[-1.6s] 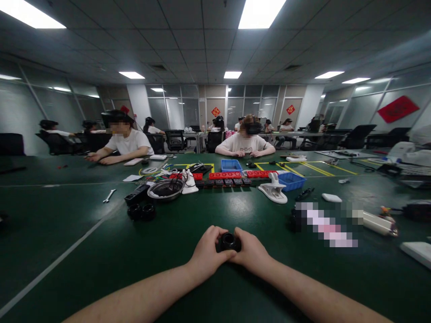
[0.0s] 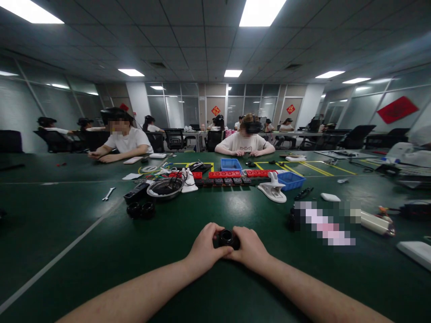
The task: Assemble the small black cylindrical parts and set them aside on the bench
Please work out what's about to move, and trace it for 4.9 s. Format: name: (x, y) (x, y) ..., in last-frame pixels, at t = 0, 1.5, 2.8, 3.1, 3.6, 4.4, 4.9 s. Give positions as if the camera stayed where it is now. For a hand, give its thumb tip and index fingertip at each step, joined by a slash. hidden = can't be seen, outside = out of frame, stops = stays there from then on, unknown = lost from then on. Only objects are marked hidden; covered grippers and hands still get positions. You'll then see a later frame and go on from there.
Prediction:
right hand: (225, 254)/(232, 241) (227, 259)/(228, 234) (227, 256)/(234, 242) (229, 261)/(225, 234) (234, 255)/(227, 244) (227, 258)/(232, 242) (233, 261)/(223, 237)

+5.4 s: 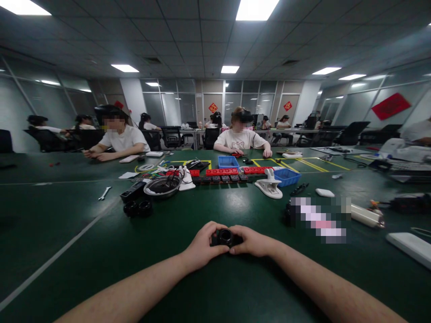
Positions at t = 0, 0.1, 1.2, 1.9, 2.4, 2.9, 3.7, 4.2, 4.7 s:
right hand: (231, 253)/(222, 241) (231, 254)/(223, 242) (231, 253)/(224, 242) (229, 257)/(227, 241) (223, 259)/(222, 236) (232, 254)/(226, 243) (220, 252)/(228, 236) (229, 250)/(221, 238) (231, 251)/(225, 241)

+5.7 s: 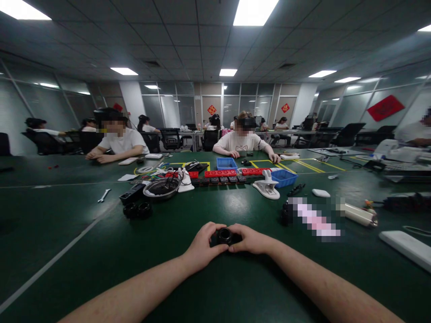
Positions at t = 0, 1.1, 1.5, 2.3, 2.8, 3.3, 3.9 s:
right hand: (229, 252)/(222, 239) (220, 256)/(223, 234) (230, 251)/(223, 241) (226, 252)/(228, 240) (227, 254)/(220, 228) (229, 250)/(221, 239) (220, 253)/(225, 236)

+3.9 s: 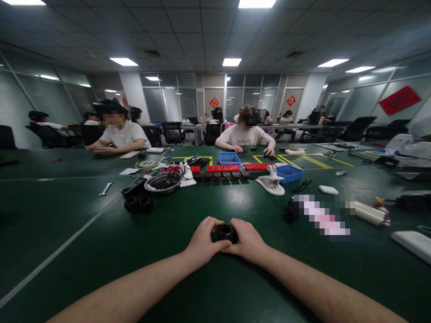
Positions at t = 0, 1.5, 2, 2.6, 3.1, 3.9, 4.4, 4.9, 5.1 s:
right hand: (223, 250)/(228, 232) (224, 255)/(223, 231) (234, 251)/(226, 239) (223, 251)/(230, 235) (234, 249)/(228, 238) (222, 252)/(230, 237) (234, 250)/(226, 238) (231, 252)/(230, 238) (225, 250)/(231, 235)

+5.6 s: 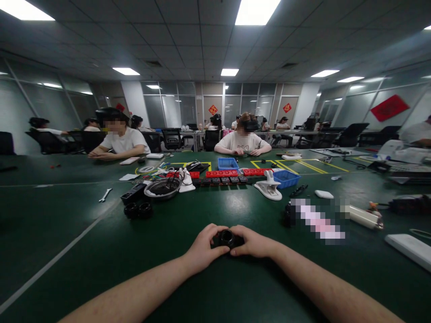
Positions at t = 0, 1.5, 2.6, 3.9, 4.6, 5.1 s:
black ring nut: (228, 240) (227, 238) (226, 238) (226, 239) (225, 235) (239, 219)
left hand: (227, 249)/(230, 230) (228, 246)/(229, 230) (228, 246)/(226, 232) (228, 251)/(222, 235) (228, 253)/(222, 239) (228, 254)/(224, 235)
right hand: (232, 255)/(224, 240) (231, 252)/(224, 239) (221, 256)/(225, 235) (222, 264)/(223, 232) (222, 247)/(219, 230) (236, 226)/(235, 213)

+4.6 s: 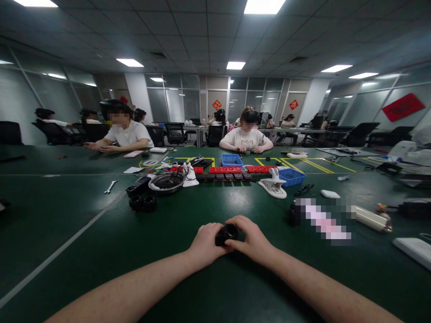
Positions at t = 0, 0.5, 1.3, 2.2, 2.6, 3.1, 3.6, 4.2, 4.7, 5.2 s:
black cylindrical threaded fitting: (228, 236) (226, 237) (150, 229) (133, 221) (126, 218) stops
black ring nut: (230, 231) (245, 216) (237, 232) (235, 233) (226, 238) (199, 227) (110, 201) (120, 208) (123, 213) (125, 211)
left hand: (232, 249)/(227, 235) (233, 250)/(228, 231) (159, 233)/(154, 227) (160, 223)/(151, 204) (232, 254)/(231, 230) (204, 238)/(205, 224) (122, 206)/(114, 193) (126, 212)/(121, 201) (131, 217)/(127, 206) (135, 211)/(128, 200)
right hand: (227, 243)/(224, 226) (241, 223)/(241, 209) (236, 241)/(231, 224) (234, 244)/(228, 221) (237, 231)/(234, 211) (237, 232)/(233, 215) (235, 231)/(232, 216) (235, 232)/(231, 215) (236, 232)/(231, 217) (239, 226)/(235, 212)

